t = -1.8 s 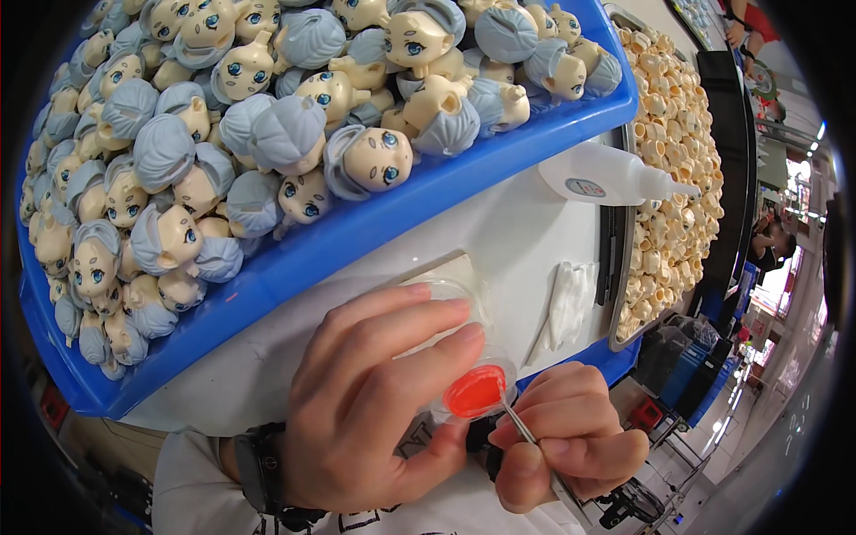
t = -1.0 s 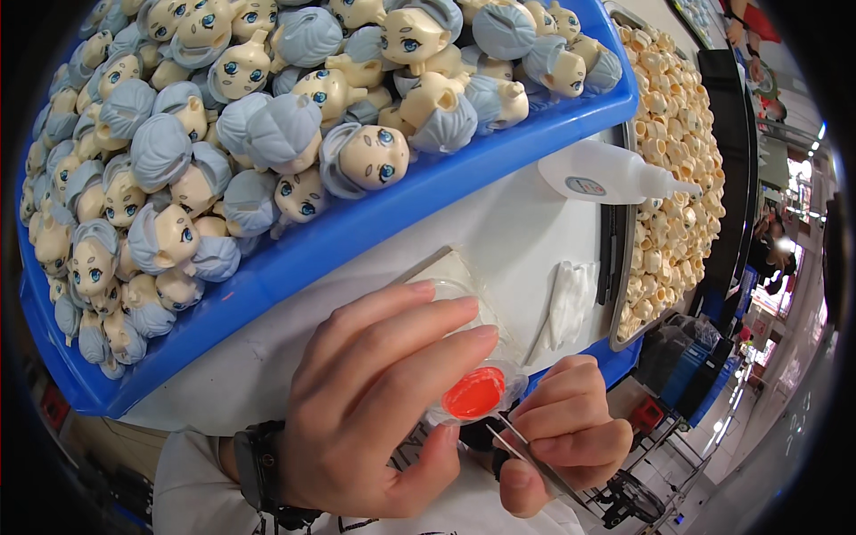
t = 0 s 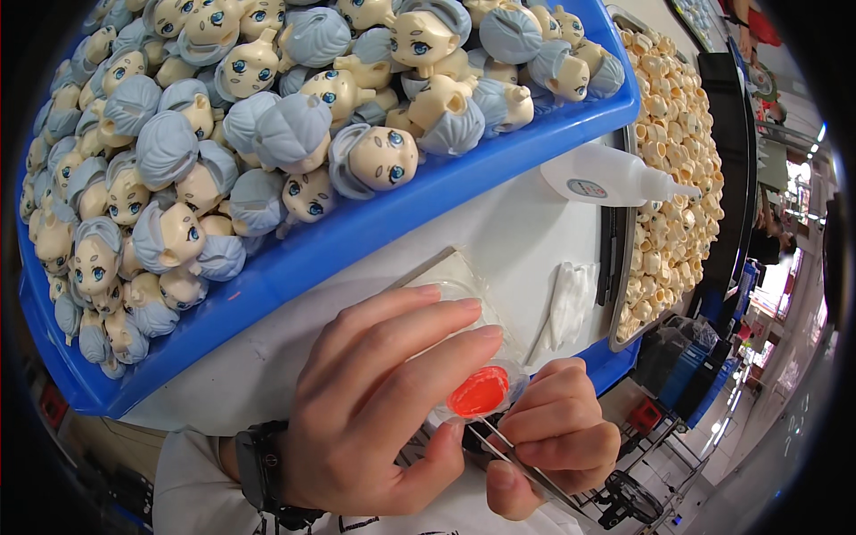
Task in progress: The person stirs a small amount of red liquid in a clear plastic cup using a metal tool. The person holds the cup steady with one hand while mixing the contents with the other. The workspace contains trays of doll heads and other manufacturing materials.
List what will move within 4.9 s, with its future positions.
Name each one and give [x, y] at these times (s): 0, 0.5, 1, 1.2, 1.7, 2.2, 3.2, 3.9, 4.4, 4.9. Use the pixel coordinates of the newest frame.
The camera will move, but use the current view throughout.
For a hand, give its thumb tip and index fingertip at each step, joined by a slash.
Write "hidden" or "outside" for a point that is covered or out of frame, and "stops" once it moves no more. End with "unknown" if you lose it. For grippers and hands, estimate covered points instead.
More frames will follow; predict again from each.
metal tweezers: [524, 467] [522, 465] [536, 460] [541, 459] [553, 483] [510, 475] [511, 471] [524, 468] [554, 454] [545, 449]
translucent strip of dried glue: hidden hidden [490, 406] [503, 409] [515, 409] [515, 409] [493, 409] [491, 399] [480, 408] [480, 408]
right hand: [482, 460]/[539, 448] [483, 443]/[532, 447] [493, 443]/[554, 443] [504, 443]/[563, 443] [513, 480]/[581, 476] [466, 446]/[508, 465] [485, 435]/[511, 469] [489, 435]/[529, 465] [513, 449]/[576, 445] [506, 429]/[553, 439]

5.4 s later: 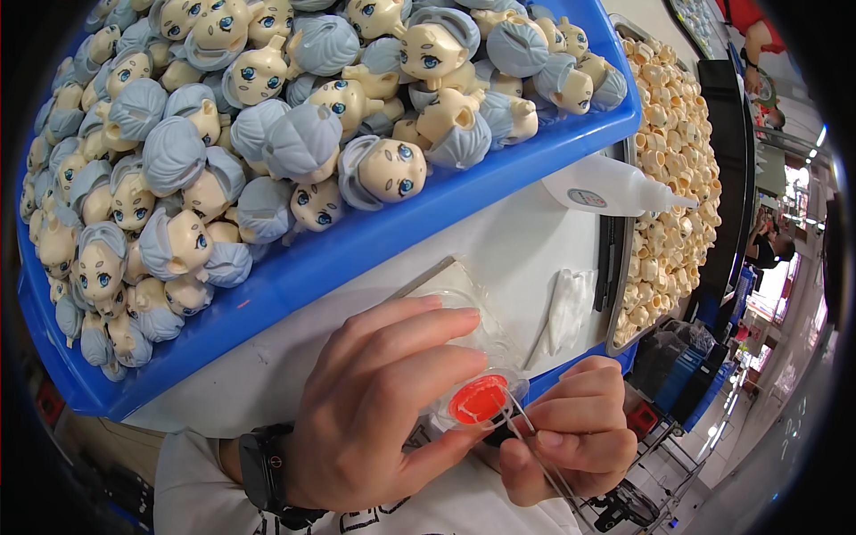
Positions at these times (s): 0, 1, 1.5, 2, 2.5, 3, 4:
metal tweezers: [546, 456] [565, 446] [580, 447] [571, 438] [561, 432] [558, 435] [574, 430]
clear plastic cup with red cap on a flat base: [472, 384] [471, 378] [476, 376] [476, 365] stops
translucent strip of dried glue: [479, 416] [479, 416] [479, 416] [479, 416] [479, 416] [486, 388] [488, 389]
left hand: [474, 421]/[466, 364] [461, 413]/[481, 347] [454, 415]/[495, 343] [473, 414]/[460, 326] [463, 401]/[474, 335] [460, 403]/[473, 340] [480, 413]/[477, 330]
right hand: [503, 433]/[552, 443] [512, 427]/[580, 425] [540, 448]/[600, 426] [509, 423]/[579, 413] [493, 419]/[565, 413] [496, 410]/[557, 419] [510, 421]/[584, 410]

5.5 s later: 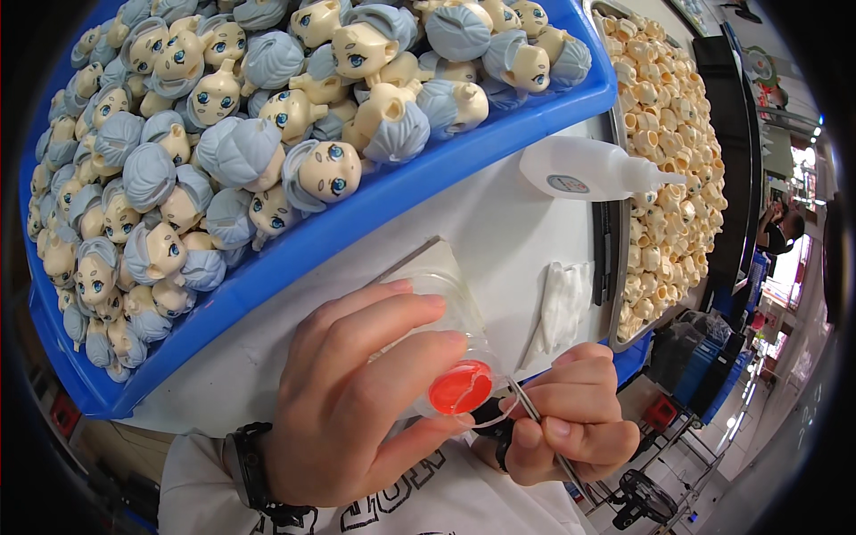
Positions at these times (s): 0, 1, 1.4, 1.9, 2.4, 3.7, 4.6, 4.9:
metal tweezers: [550, 439] [574, 460] [544, 449] [546, 453] [550, 442] [557, 499] [544, 505] [544, 502]
clear plastic cup with red cap on a flat base: [455, 370] [447, 361] [448, 364] [450, 366] [457, 360] [383, 330] stops
translucent strip of dried glue: [498, 415] [484, 410] [483, 415] [488, 421] [494, 412] [505, 463] stops
left hand: [462, 420]/[445, 342] [457, 414]/[428, 330] [446, 412]/[424, 335] [444, 414]/[418, 335] [444, 410]/[427, 340] [450, 491]/[432, 462] [459, 486]/[436, 453] [460, 485]/[423, 433]
right hand: [493, 417]/[552, 426] [528, 466]/[592, 446] [505, 424]/[558, 430] [504, 421]/[554, 441] [506, 407]/[562, 429] [494, 495]/[579, 484] [481, 495]/[567, 497] [487, 495]/[570, 495]

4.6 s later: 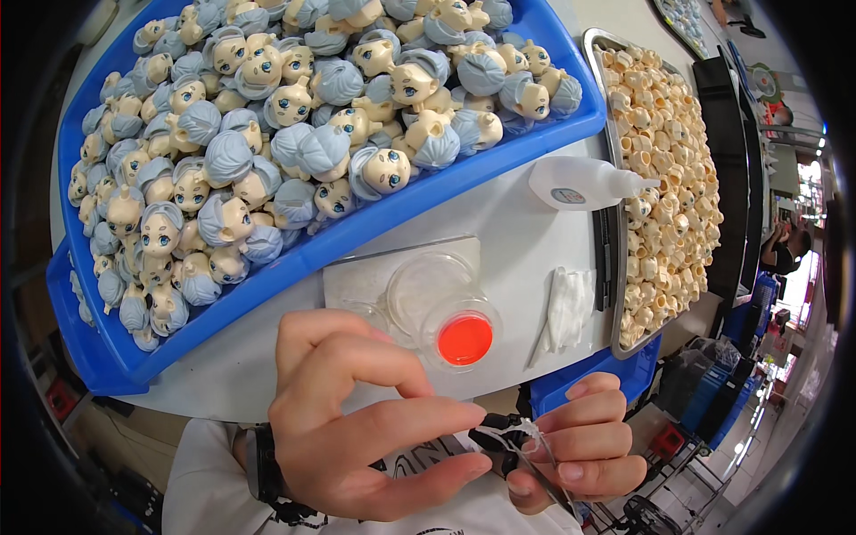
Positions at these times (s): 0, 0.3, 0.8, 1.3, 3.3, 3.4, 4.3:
metal tweezers: [551, 479] [550, 476] [564, 469] [548, 470] hidden hidden [537, 428]
translucent strip of dried glue: [511, 435] [513, 433] [533, 425] [535, 414] [477, 364] [478, 363] [484, 369]
left hand: [472, 456]/[454, 417] [473, 455]/[443, 397] [461, 465]/[419, 419] [438, 440]/[420, 424] [428, 426]/[425, 430] [433, 426]/[426, 429] [439, 427]/[428, 427]
right hand: [491, 471]/[572, 468] [497, 471]/[575, 467] [515, 467]/[587, 457] [500, 455]/[568, 469] unknown

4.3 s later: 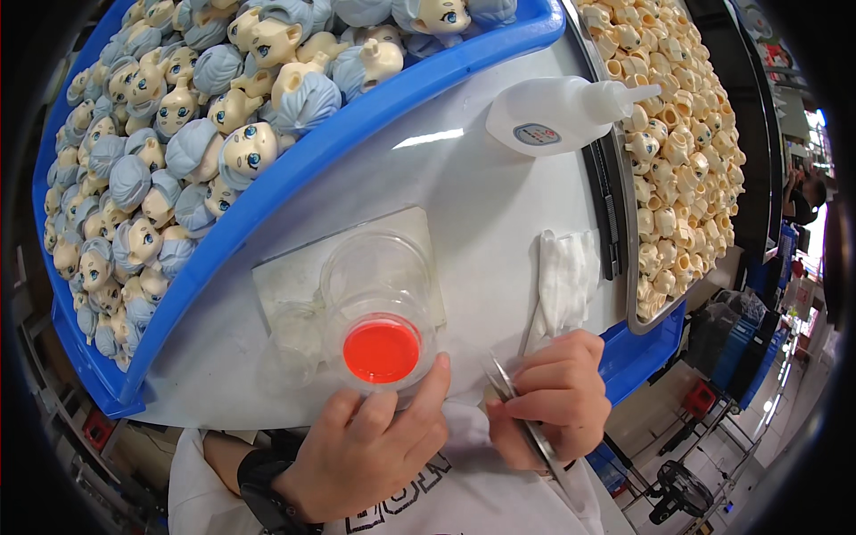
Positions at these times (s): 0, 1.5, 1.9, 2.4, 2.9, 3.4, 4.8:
metal tweezers: [532, 431] [561, 403] [606, 397] [554, 408] [570, 467] [523, 454] [483, 455]
clear plastic cup with red cap on a flat base: [380, 316] [380, 316] [380, 316] [380, 316] [380, 316] [426, 310] [426, 328]
left hand: [425, 427]/[412, 428] [419, 424]/[416, 422] [423, 420]/[415, 426] [421, 445]/[415, 440] [338, 444]/[266, 390] [329, 389]/[273, 285] [348, 392]/[299, 295]
right hand: [487, 400]/[504, 403] [507, 388]/[540, 376] [549, 392]/[586, 377] [510, 379]/[540, 377] [504, 444]/[569, 444] [462, 429]/[546, 440] [439, 442]/[517, 444]

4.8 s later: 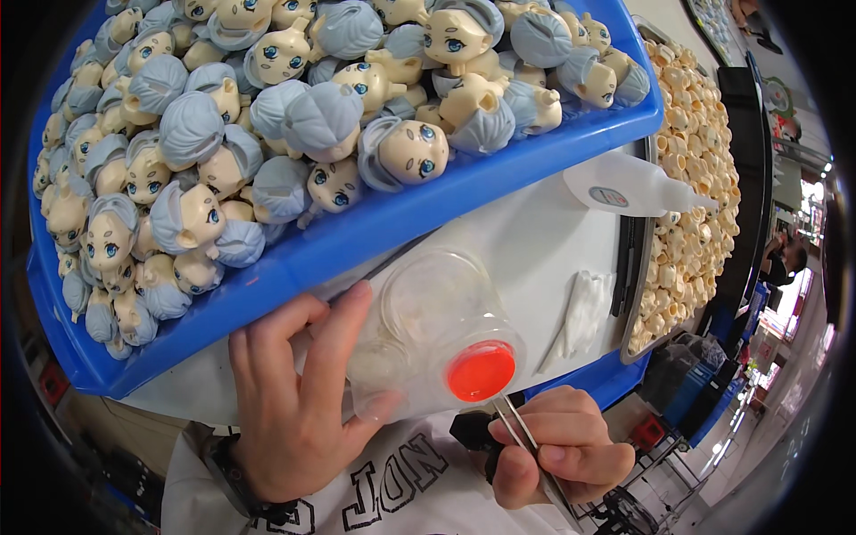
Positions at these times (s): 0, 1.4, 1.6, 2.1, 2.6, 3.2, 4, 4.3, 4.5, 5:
metal tweezers: [535, 457] [551, 440] [554, 446] [551, 454] [548, 453] [550, 447] [544, 453] [543, 451] [545, 455] [532, 455]
clear plastic cup with red cap on a flat base: [460, 340] [443, 331] [440, 325] [438, 339] stops
left hand: [374, 396]/[357, 298] [364, 393]/[358, 298] [360, 396]/[356, 304] [337, 392]/[343, 302] [335, 386]/[333, 289] [336, 384]/[339, 292] [323, 381]/[361, 310] [325, 383]/[360, 316] [324, 382]/[361, 313] [323, 381]/[355, 323]
right hand: [495, 448]/[563, 447] [496, 432]/[571, 433] [496, 442]/[574, 442] [488, 439]/[570, 439] [500, 431]/[556, 440] [504, 423]/[564, 432] [498, 420]/[552, 437] [498, 418]/[553, 438] [498, 430]/[565, 447] [490, 416]/[539, 444]

